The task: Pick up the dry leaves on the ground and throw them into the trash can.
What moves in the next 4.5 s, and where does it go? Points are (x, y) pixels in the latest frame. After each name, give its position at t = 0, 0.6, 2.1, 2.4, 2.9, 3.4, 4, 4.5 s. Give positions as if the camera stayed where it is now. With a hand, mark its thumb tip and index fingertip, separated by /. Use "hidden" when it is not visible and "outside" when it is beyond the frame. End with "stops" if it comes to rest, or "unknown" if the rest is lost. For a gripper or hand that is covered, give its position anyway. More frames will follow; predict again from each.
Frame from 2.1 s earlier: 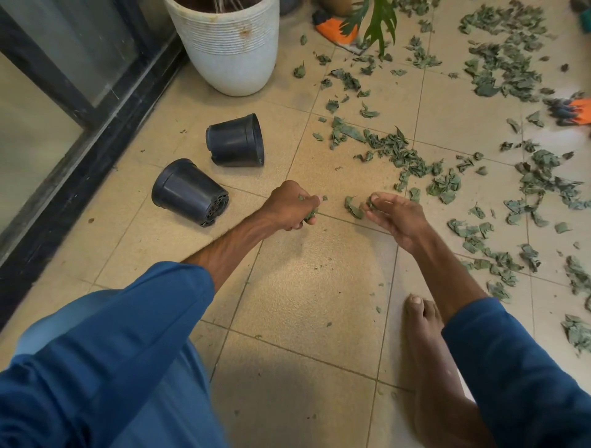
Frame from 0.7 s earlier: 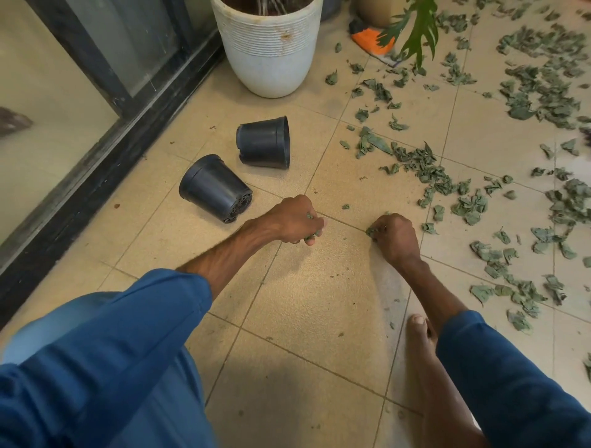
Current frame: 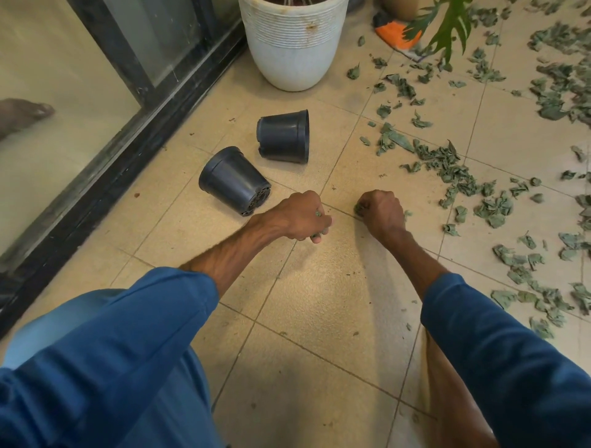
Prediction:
handful of dry green leaves: (320, 224) (337, 226) (377, 217) (388, 249) (466, 260) (489, 296) (462, 283) (453, 281)
small clump of dry green leaves: (360, 209) (409, 212) hidden hidden hidden hidden hidden hidden
left hand: (333, 217)/(323, 232) (352, 221)/(341, 235) (385, 202)/(391, 203) (401, 238)/(405, 243) (491, 249)/(494, 256) (521, 290)/(516, 299) (492, 275)/(487, 284) (485, 273)/(478, 282)
right hand: (371, 211)/(362, 208) (413, 211)/(416, 204) (402, 217)/(386, 213) (408, 245)/(411, 247) (540, 309)/(539, 293) (574, 420)/(581, 408) (532, 376)/(549, 354) (511, 336)/(510, 330)

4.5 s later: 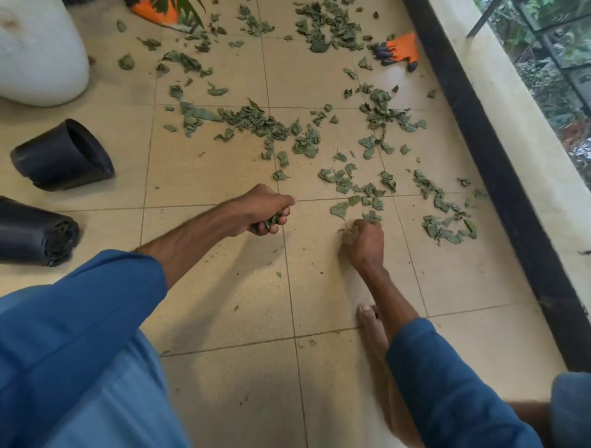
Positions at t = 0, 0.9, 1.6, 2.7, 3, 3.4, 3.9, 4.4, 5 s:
handful of dry green leaves: (272, 220) (270, 216) (259, 219) (261, 213) (268, 213) (273, 219) (267, 220) (264, 222) (277, 222)
left hand: (293, 200)/(287, 211) (289, 199)/(283, 208) (272, 196)/(275, 206) (269, 190)/(271, 206) (278, 192)/(278, 209) (285, 196)/(282, 213) (283, 199)/(279, 216) (279, 203)/(274, 220) (293, 205)/(287, 221)
right hand: (352, 235)/(352, 231) (336, 211)/(338, 210) (273, 207)/(266, 203) (340, 224)/(337, 221) (377, 223)/(380, 211) (368, 227)/(370, 218) (352, 206)/(353, 200) (352, 206)/(346, 201) (392, 217)/(395, 209)

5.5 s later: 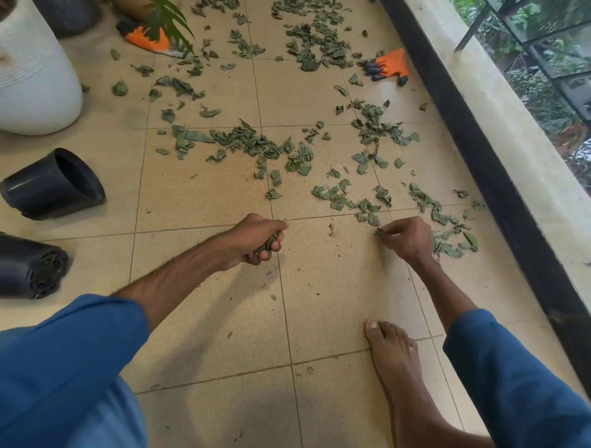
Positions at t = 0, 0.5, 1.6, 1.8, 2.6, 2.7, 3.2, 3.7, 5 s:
handful of dry green leaves: (268, 243) (270, 230) (269, 223) (279, 202) (458, 176) (458, 181) (450, 188) (414, 204) (416, 201)
small clump of dry green leaves: (452, 245) (452, 245) (452, 245) (452, 245) (452, 245) (438, 235) (444, 244) (448, 251) (437, 258)
left hand: (286, 225)/(281, 237) (277, 221)/(284, 220) (279, 207)/(286, 210) (280, 192)/(286, 197) (460, 162)/(468, 174) (459, 170)/(465, 183) (455, 181)/(458, 189) (420, 195)/(423, 204) (425, 192)/(426, 202)
right hand: (381, 237)/(382, 231) (281, 223)/(282, 213) (287, 215)/(274, 213) (290, 200)/(288, 196) (433, 236)/(440, 235) (431, 234)/(436, 231) (448, 240)/(452, 239) (452, 252)/(458, 249) (436, 259)/(449, 245)

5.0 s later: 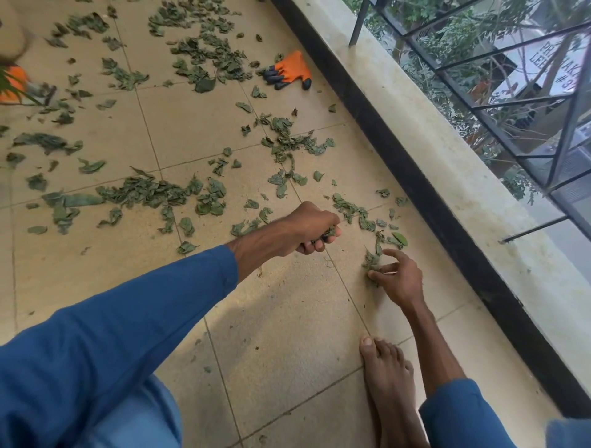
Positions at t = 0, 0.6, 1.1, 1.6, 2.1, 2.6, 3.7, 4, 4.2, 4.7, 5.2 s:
handful of dry green leaves: (327, 234) (319, 235) (322, 232) (327, 231) (327, 233) (320, 232) (305, 224) (296, 218) (292, 218) (285, 218) (285, 214)
small clump of dry green leaves: (372, 268) (364, 267) (382, 258) (376, 260) (383, 248) (401, 240) (362, 220) (322, 196) (306, 214) hidden hidden
left hand: (334, 221)/(335, 234) (329, 221)/(329, 234) (331, 220)/(333, 232) (335, 218)/(338, 230) (338, 220)/(338, 232) (333, 218)/(333, 230) (316, 207)/(319, 220) (301, 202)/(310, 214) (294, 199)/(303, 212) (300, 178)/(307, 207) (291, 182)/(294, 199)
right hand: (369, 273)/(378, 255) (359, 271)/(360, 263) (376, 252)/(378, 246) (380, 267)/(377, 259) (391, 250)/(383, 245) (404, 243)/(406, 238) (361, 223)/(362, 221) (320, 200)/(322, 188) (293, 215)/(302, 202) (290, 220)/(294, 211) (313, 200)/(310, 194)

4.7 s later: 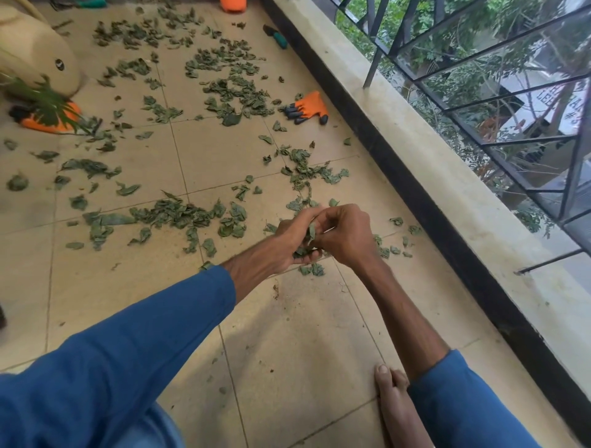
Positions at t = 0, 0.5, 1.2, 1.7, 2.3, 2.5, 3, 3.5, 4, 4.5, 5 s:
handful of dry green leaves: (306, 242) (305, 238) (294, 229) (286, 234) (281, 242) (279, 245) (282, 246) (279, 250) stops
small clump of dry green leaves: (312, 270) (312, 270) (312, 270) (312, 270) (321, 271) (312, 267) (303, 277) (302, 261) (325, 248) (327, 256) (317, 255)
left hand: (321, 205)/(326, 233) (312, 209)/(314, 224) (298, 205)/(299, 220) (289, 216)/(289, 227) (290, 220)/(287, 234) (289, 223)/(286, 237) (292, 225)/(288, 238) (291, 227)/(287, 240) (293, 230)/(289, 243) stops
right hand: (310, 244)/(315, 236) (332, 226)/(330, 220) (304, 227)/(304, 223) (326, 238)/(324, 242) (322, 274)/(324, 271) (314, 268)/(316, 268) (310, 283)/(305, 277) (310, 265)/(306, 263) (330, 253)/(330, 246) (334, 264)/(334, 254) (319, 258)/(318, 252)

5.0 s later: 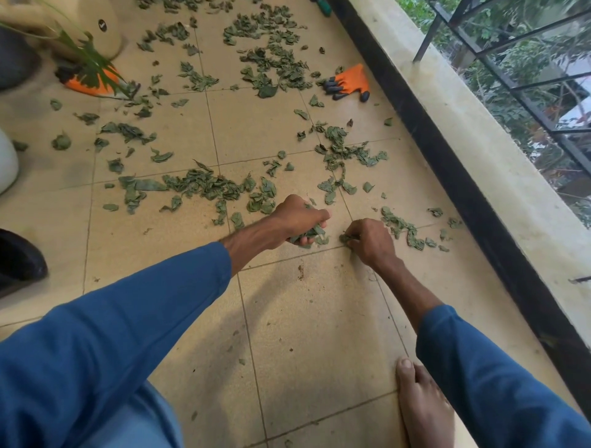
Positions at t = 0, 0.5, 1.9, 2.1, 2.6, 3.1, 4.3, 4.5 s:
handful of dry green leaves: (310, 233) (322, 236) (330, 237) (330, 238) (317, 217) (330, 204) (366, 214) (370, 221)
small clump of dry green leaves: (347, 239) (415, 237) (397, 240) (409, 227) (368, 211) (340, 200) hidden hidden
left hand: (329, 214)/(322, 226) (342, 219)/(334, 230) (350, 219)/(341, 230) (350, 221)/(342, 232) (331, 196)/(332, 211) (349, 165)/(351, 200) (396, 205)/(388, 208) (402, 210)/(390, 216)
right hand: (349, 243)/(348, 236) (418, 240)/(419, 234) (400, 247)/(397, 242) (406, 235)/(408, 224) (371, 219)/(364, 207) (335, 202)/(336, 190) (435, 239)/(444, 237) (428, 236)/(444, 240)

